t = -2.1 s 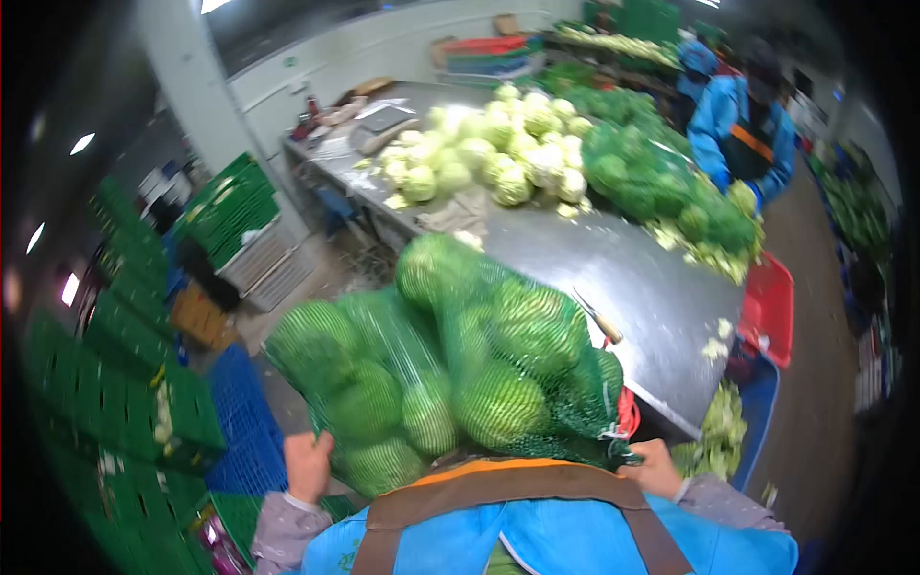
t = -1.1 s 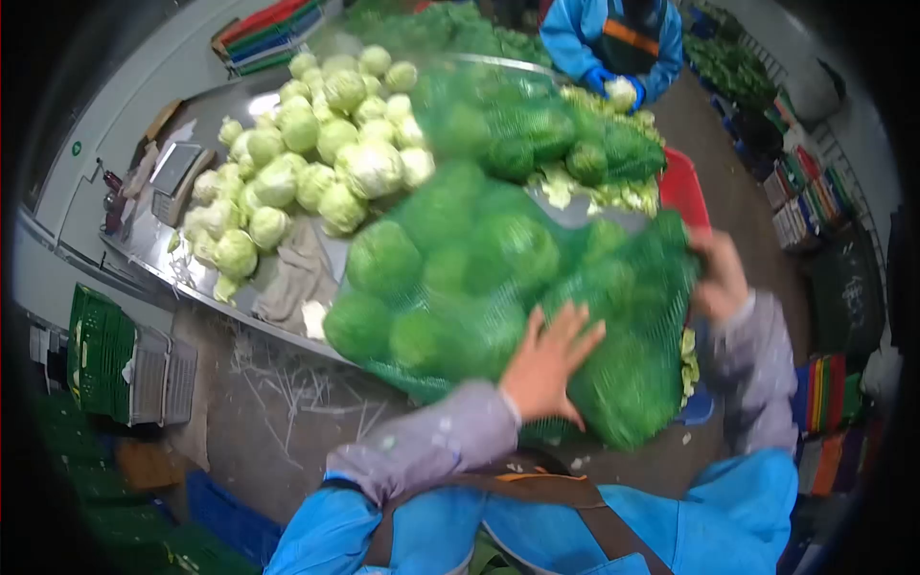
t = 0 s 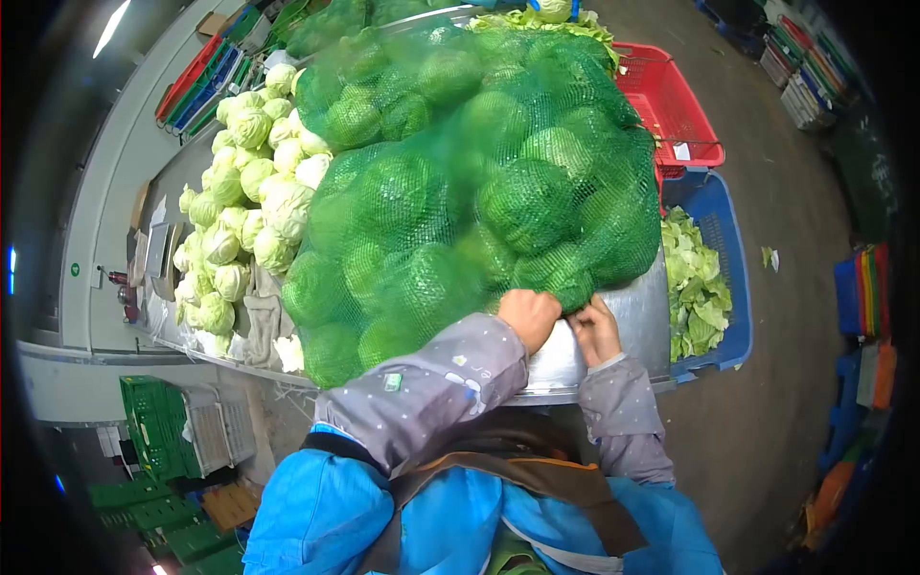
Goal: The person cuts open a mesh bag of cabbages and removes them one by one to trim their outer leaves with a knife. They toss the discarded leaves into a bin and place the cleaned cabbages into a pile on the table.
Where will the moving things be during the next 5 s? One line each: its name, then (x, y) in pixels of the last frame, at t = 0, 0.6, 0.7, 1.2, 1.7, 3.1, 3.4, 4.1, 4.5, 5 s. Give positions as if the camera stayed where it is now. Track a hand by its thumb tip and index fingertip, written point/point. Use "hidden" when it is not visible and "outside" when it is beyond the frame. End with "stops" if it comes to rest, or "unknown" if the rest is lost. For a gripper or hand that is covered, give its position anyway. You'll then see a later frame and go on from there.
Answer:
green mesh bag of cabbages: (474, 216) (504, 221) (495, 216) (342, 258) (371, 249) (365, 278) (374, 284) (382, 270) (427, 236) (419, 266)
curved knife with wooden handle: hidden hidden hidden (566, 413) (596, 304) (473, 327) (504, 297) (619, 288) (514, 396) (431, 417)
left hand: (551, 323)/(536, 305) (331, 123)/(282, 110) (325, 106)/(275, 105) (278, 279)/(342, 133) (393, 387)/(354, 338) (359, 275)/(357, 245) (357, 276)/(356, 254) (350, 278)/(349, 260) (443, 271)/(443, 247) (392, 279)/(407, 262)
right hand: (580, 314)/(577, 281) (508, 316)/(515, 283) (503, 278)/(509, 249) (579, 427)/(584, 415) (598, 312)/(630, 296) (539, 307)/(525, 298) (577, 284)/(564, 276) (670, 314)/(660, 287) (545, 404)/(552, 413) (469, 422)/(484, 440)

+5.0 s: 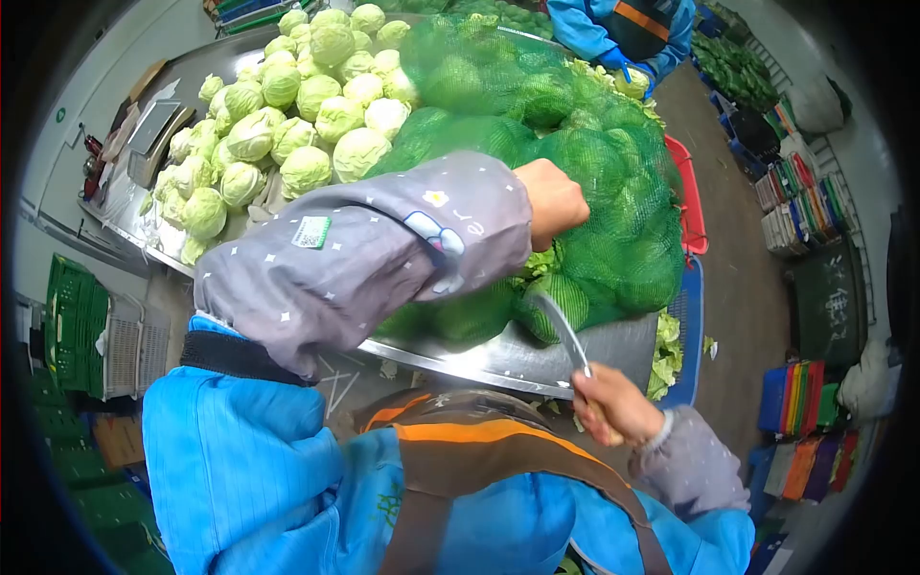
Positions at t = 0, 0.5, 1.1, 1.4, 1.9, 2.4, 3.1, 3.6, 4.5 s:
green mesh bag of cabbages: (539, 230) (546, 224) (543, 226) (530, 217) (555, 214) (540, 216) (503, 206) stops
curved knife with wooden handle: (575, 352) (376, 342) (586, 290) (640, 286) (718, 304) (723, 321) (624, 333) (650, 354) (629, 364)
cabbage: (553, 309) (553, 309) (553, 309) (553, 309) (553, 309) (553, 309) (556, 340) (607, 358) (598, 358)
left hand: (529, 229)/(550, 220) (535, 205)/(555, 200) (577, 204)/(586, 202) (560, 208)/(569, 210) (541, 158)/(560, 157) (564, 195)/(591, 171) (584, 361)/(563, 311) (623, 377)/(613, 332) (623, 377)/(600, 336)
right hand: (575, 372)/(581, 391) (380, 327)/(388, 344) (611, 316)/(610, 310) (649, 294)/(651, 289) (728, 319)/(730, 313) (723, 327)/(724, 319) (617, 357)/(610, 345) (659, 371)/(658, 359) (644, 377)/(641, 367)

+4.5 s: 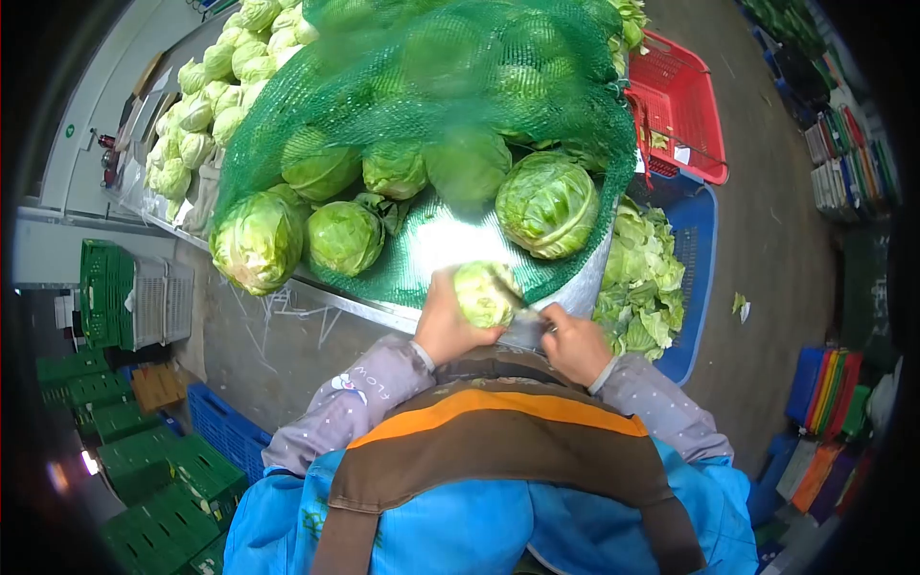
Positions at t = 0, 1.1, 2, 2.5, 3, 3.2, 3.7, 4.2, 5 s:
curved knife with wooden handle: (529, 309) (468, 233) (594, 211) (570, 302) (587, 291) (614, 304) (545, 290) (575, 268) (597, 299)
cabbage: (483, 295) (461, 288) (507, 277) (550, 288) (561, 285) (527, 298) (528, 288) (542, 297) (518, 292)
left hand: (503, 326)/(470, 264) (329, 350)/(322, 320) (515, 320)/(473, 244) (551, 323)/(532, 257) (549, 322)/(547, 250) (520, 340)/(518, 256) (551, 301)/(526, 266) (558, 329)/(529, 259) (526, 314)/(505, 314)
right hand: (551, 332)/(550, 317) (460, 297)/(467, 245) (571, 227)/(585, 212) (590, 332)/(591, 316) (594, 310)/(599, 297) (599, 311)/(603, 293) (557, 310)/(573, 269) (567, 296)/(581, 267) (578, 305)/(615, 261)

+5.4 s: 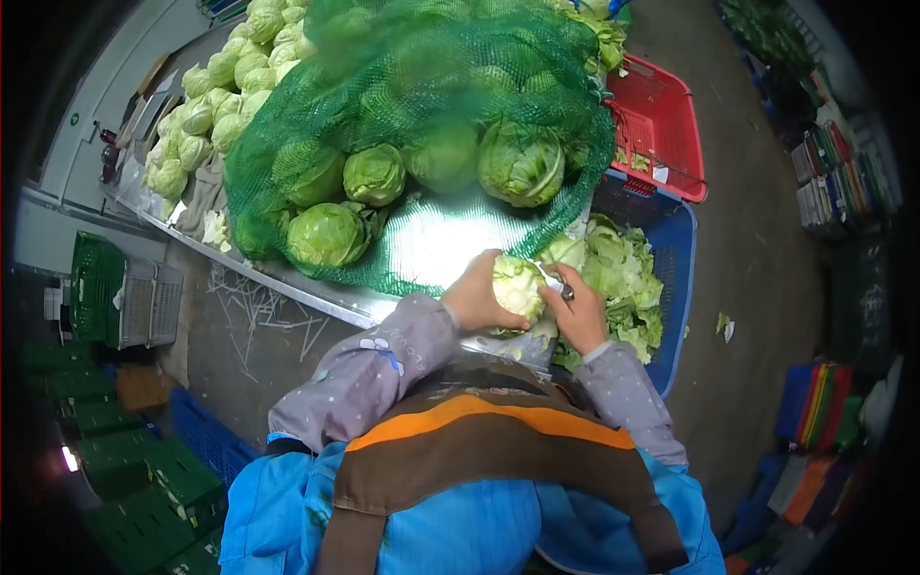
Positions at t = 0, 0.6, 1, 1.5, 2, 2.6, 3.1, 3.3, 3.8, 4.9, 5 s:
curved knife with wooden handle: (558, 283) (568, 282) (548, 284) (560, 273) (588, 260) (563, 264) (554, 291) (564, 289) (585, 242) (551, 303) (570, 291)
cabbage: (513, 292) (516, 291) (532, 292) (531, 281) (532, 302) (515, 311) (525, 307) (528, 292) (529, 287) (496, 286) (492, 292)
left hand: (523, 326)/(499, 254) (534, 322)/(495, 269) (538, 318)/(515, 244) (544, 309)/(509, 245) (537, 331)/(514, 267) (494, 325)/(485, 248) (533, 343)/(507, 271) (530, 333)/(513, 259) (536, 326)/(514, 260) (508, 312)/(477, 250) (498, 321)/(476, 256)
right hand: (543, 288)/(553, 260) (547, 299)/(553, 286) (558, 300)/(569, 258) (560, 282)/(570, 262) (570, 265)/(582, 254) (534, 293)/(539, 283) (554, 297)/(550, 291) (554, 286)/(556, 282) (568, 267)/(585, 253) (541, 306)/(553, 302) (550, 297)/(562, 299)

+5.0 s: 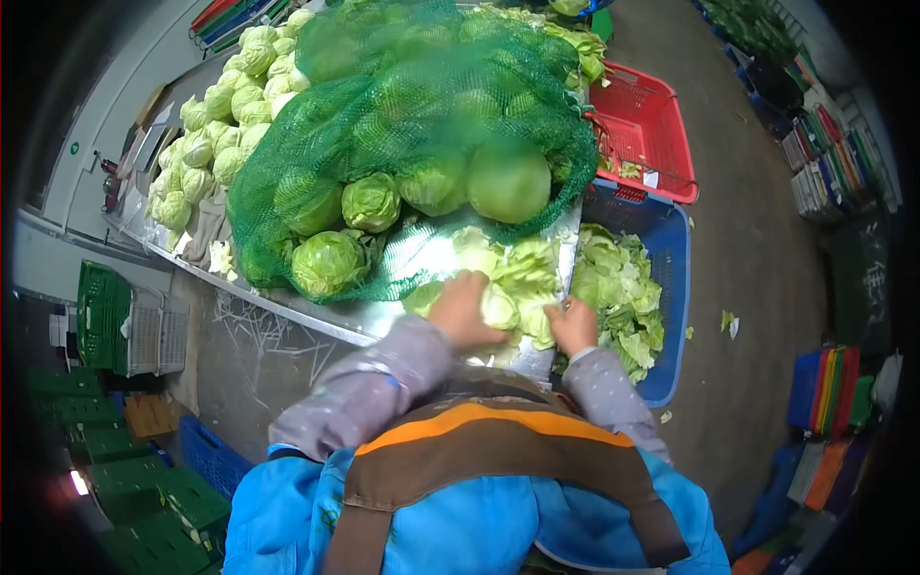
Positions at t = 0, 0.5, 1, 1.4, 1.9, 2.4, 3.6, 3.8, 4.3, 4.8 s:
curved knife with wooden handle: (565, 302) (621, 306) (461, 263) (311, 170) (259, 244) (541, 267) (540, 243) (560, 279) (528, 316) (543, 325)
cabbage: (489, 308) (408, 296) (354, 248) (271, 243) (175, 188) (171, 148) hidden hidden hidden hidden
cabbage: (433, 181) (433, 181) (433, 181) hidden hidden hidden (448, 258) (471, 276) (500, 301) (499, 300)
left hand: (495, 335)/(471, 275) (378, 285)/(410, 271) (314, 246)/(351, 223) (256, 261)/(257, 206) (152, 202)/(172, 181) (151, 166)/(170, 157) (451, 249)/(412, 210) (487, 299)/(451, 239) (506, 325)/(488, 259) (506, 322)/(481, 257)
right hand: (546, 309)/(558, 310) (594, 315)/(613, 293) (428, 300)/(430, 260) (287, 241)/(291, 215) (253, 263)/(249, 250) (523, 260)/(526, 256) (505, 278)/(507, 265) (532, 300)/(538, 283) (537, 345)/(539, 331) (551, 341)/(554, 331)

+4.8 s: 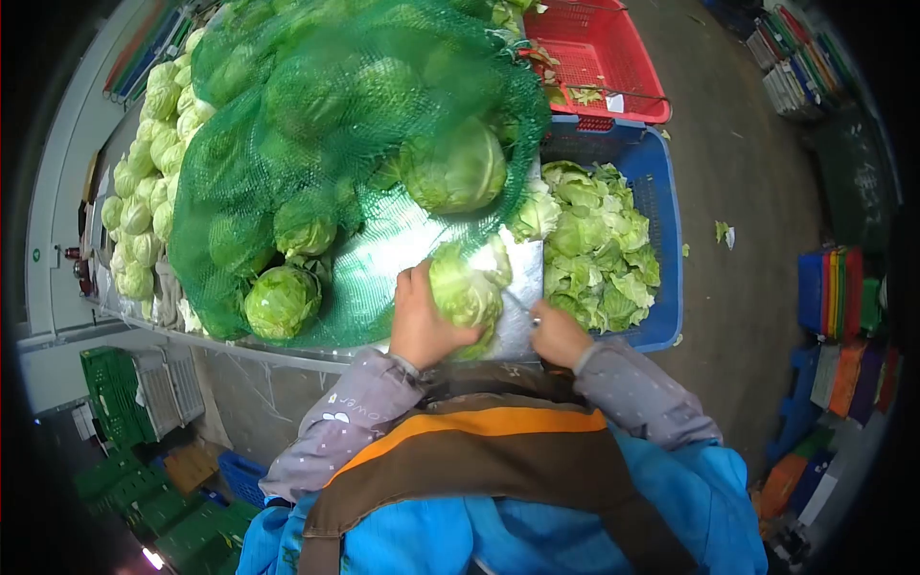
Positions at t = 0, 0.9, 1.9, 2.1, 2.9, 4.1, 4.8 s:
curved knife with wooden handle: (520, 308) (492, 297) (512, 293) (485, 290) (544, 252) (531, 273) (524, 334)
cabbage: (463, 298) (431, 302) (473, 299) (474, 294) (449, 335) (491, 296) (489, 330)
curled green cabbage leaf: hidden (375, 317) (353, 309) stops
left hand: (473, 326)/(428, 261) (367, 333)/(350, 273) (497, 327)/(441, 250) (494, 326)/(436, 250) (466, 367)/(426, 299) (507, 330)/(448, 259) (505, 352)/(457, 282)
right hand: (532, 325)/(534, 310) (483, 312)/(481, 286) (538, 307)/(552, 257) (504, 310)/(510, 266) (534, 273)/(549, 264) (522, 275)/(523, 271) (546, 342)/(550, 325)

